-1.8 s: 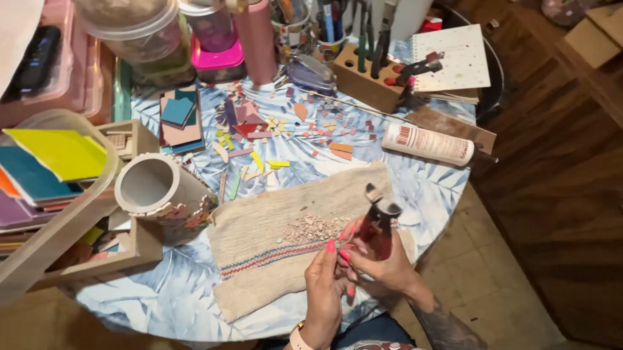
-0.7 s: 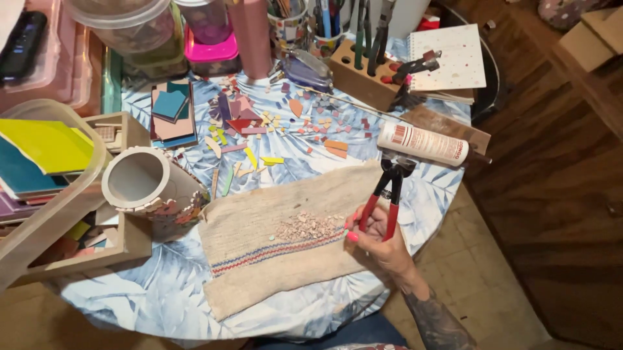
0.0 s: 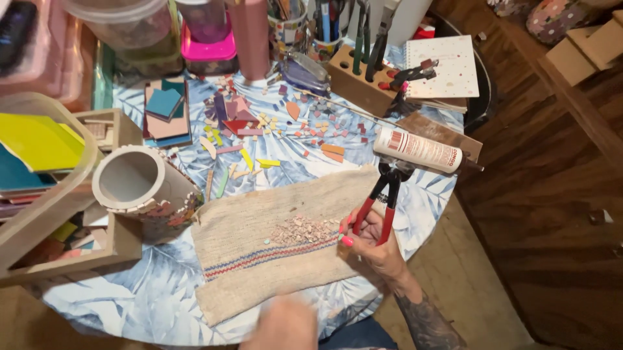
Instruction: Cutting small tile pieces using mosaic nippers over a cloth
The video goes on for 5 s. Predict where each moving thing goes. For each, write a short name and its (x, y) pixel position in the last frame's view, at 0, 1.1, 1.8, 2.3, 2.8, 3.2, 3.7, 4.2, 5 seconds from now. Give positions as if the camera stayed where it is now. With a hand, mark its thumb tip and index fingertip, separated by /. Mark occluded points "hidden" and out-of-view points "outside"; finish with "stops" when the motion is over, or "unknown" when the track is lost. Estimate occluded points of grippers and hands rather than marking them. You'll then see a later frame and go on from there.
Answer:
red-handled mosaic nippers: (384, 194) (379, 207) (346, 222) (346, 223) stops
small tile piece: (342, 234) hidden (307, 225) (308, 227) (305, 225) (304, 228) stops
left hand: (300, 319)/(308, 328) (324, 234)/(318, 255) (302, 218)/(292, 235) (300, 216)/(304, 230) (297, 215)/(298, 231) (299, 220)/(296, 234) (296, 219)/(296, 236) stops
right hand: (344, 238)/(350, 223) (361, 232)/(353, 230) (367, 226)/(369, 226) (365, 234)/(350, 215) (363, 234)/(350, 216) (362, 234)/(349, 218) (362, 235)/(348, 217) (372, 233)/(364, 223) (368, 235)/(352, 221)

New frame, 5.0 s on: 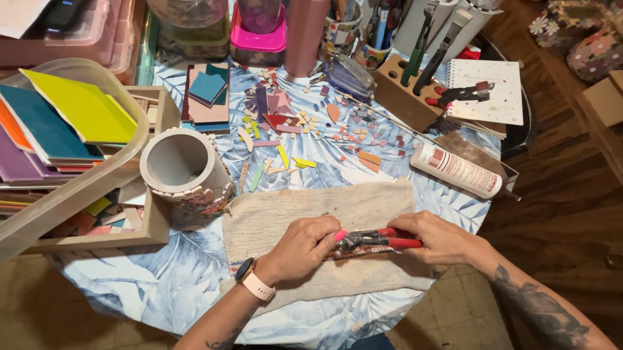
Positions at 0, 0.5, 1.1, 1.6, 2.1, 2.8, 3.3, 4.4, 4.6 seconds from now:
red-handled mosaic nippers: (378, 239) (379, 241) (377, 241) (378, 242) (379, 243) (380, 243) (379, 243) (382, 229) (395, 211)
left hand: (340, 228)/(331, 246) (340, 231)/(333, 248) (342, 232)/(334, 246) (341, 233)/(334, 248) (340, 236)/(336, 249) (344, 235)/(335, 253) (343, 235)/(334, 250) (345, 246)/(333, 262) (322, 233)/(321, 257)
right hand: (401, 252)/(385, 234) (404, 252)/(396, 243) (396, 254)/(381, 239) (398, 254)/(388, 245) (398, 255)/(386, 244) (396, 255)/(384, 241) (400, 255)/(381, 238) (389, 244)/(392, 254) (376, 252)/(379, 248)

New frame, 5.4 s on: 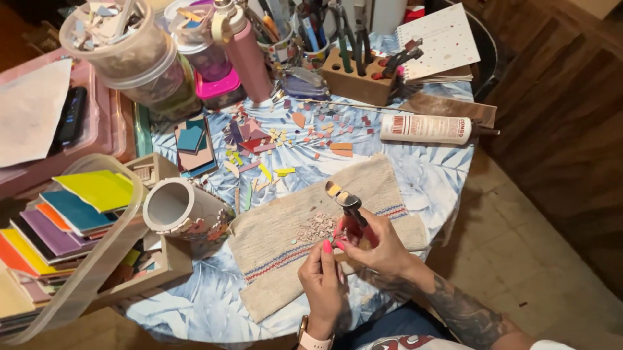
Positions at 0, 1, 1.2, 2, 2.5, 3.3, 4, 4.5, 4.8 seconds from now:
red-handled mosaic nippers: (354, 214) (358, 204) (366, 200) (360, 205) (389, 200) (380, 209) stops
small tile piece: (334, 245) (335, 242) hidden hidden hidden (304, 254) (286, 181) (293, 176) hidden
left hand: (327, 246)/(343, 250) (329, 247)/(339, 239) (303, 247)/(315, 241) (293, 254)/(305, 240) (298, 261)/(307, 246) (316, 262)/(322, 251) (253, 267)/(254, 247) (260, 265)/(270, 250) (253, 264)/(265, 252)
right hand: (337, 241)/(340, 233) (340, 240)/(344, 228) (352, 237)/(352, 220) (348, 241)/(346, 227) (391, 226)/(408, 190) (310, 253)/(296, 247) (290, 182)/(286, 182) (299, 172)/(291, 170) (294, 178)/(291, 176)

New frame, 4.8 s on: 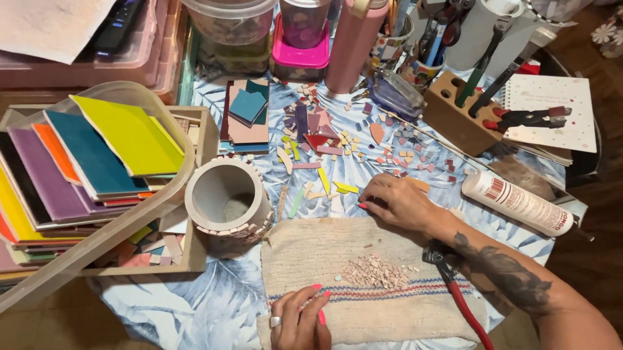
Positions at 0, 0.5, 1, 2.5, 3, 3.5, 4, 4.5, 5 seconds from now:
red-handled mosaic nippers: (453, 280) (453, 280) (453, 280) (453, 280) (453, 280) (468, 272) (537, 271) (479, 302) (438, 297)
thin mint tile strip with tan back: (282, 201) (282, 201) hidden hidden (339, 280) (343, 295) (347, 311) (352, 329) (353, 306)
left hand: (311, 309)/(328, 296) (313, 315)/(328, 298) (314, 326)/(322, 303) outside (365, 325)/(349, 280) outside outside outside outside/(366, 343)
right hand: (364, 203)/(361, 198) (349, 199)/(348, 195) (289, 199)/(274, 191) (313, 219)/(311, 219) (370, 320)/(369, 307) (460, 310)/(478, 307) (550, 287)/(557, 296) (511, 341)/(505, 322) (454, 324)/(452, 306)

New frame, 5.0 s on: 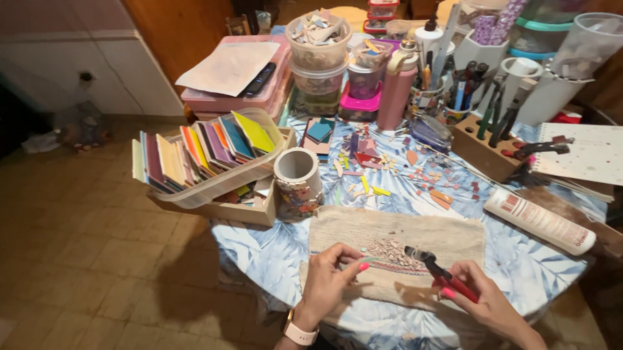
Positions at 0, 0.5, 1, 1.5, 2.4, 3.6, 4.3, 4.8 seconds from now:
red-handled mosaic nippers: (439, 272) (428, 237) (417, 250) (420, 253) (418, 254) (445, 244) (434, 252) (437, 252)
thin mint tile strip with tan back: (366, 261) (369, 248) (377, 259) (375, 261) (372, 253) hidden (340, 253) (340, 253)
left hand: (368, 262)/(363, 259) (365, 250)/(368, 245) (374, 259)/(377, 253) (375, 262)/(379, 256) (370, 248)/(365, 229) (372, 221)/(394, 229) (401, 247)/(405, 261) (402, 249)/(394, 270)
right hand: (448, 291)/(449, 279) (436, 252)/(438, 246) (440, 267)/(425, 252) (442, 269)/(424, 251) (436, 266)/(436, 263) (411, 266)/(421, 255) (418, 271)/(416, 261) (429, 265)/(427, 255)

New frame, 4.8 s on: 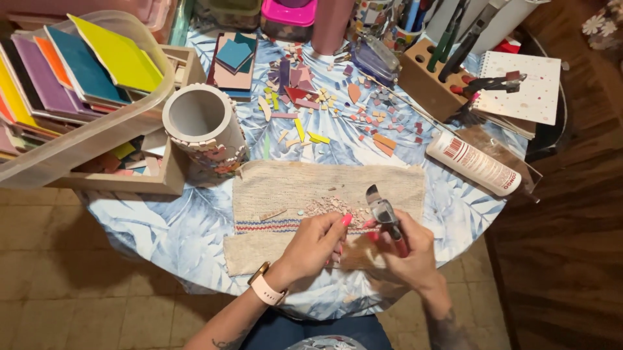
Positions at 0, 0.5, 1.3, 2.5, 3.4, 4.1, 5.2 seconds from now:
red-handled mosaic nippers: (386, 218) (417, 197) (401, 200) (385, 233) (390, 221) (395, 224) (393, 210)
left hand: (348, 219)/(339, 243) (334, 213)/(326, 217) (344, 182)/(339, 203) (346, 221)/(337, 243) (350, 214)/(342, 236) (357, 216)/(353, 215) (359, 227)/(360, 233)
right hand: (378, 234)/(375, 220) (410, 215)/(400, 211) (412, 212)/(403, 197) (400, 247)/(394, 236) (403, 233)/(403, 232) (393, 246)/(388, 227) (364, 237)/(370, 221)

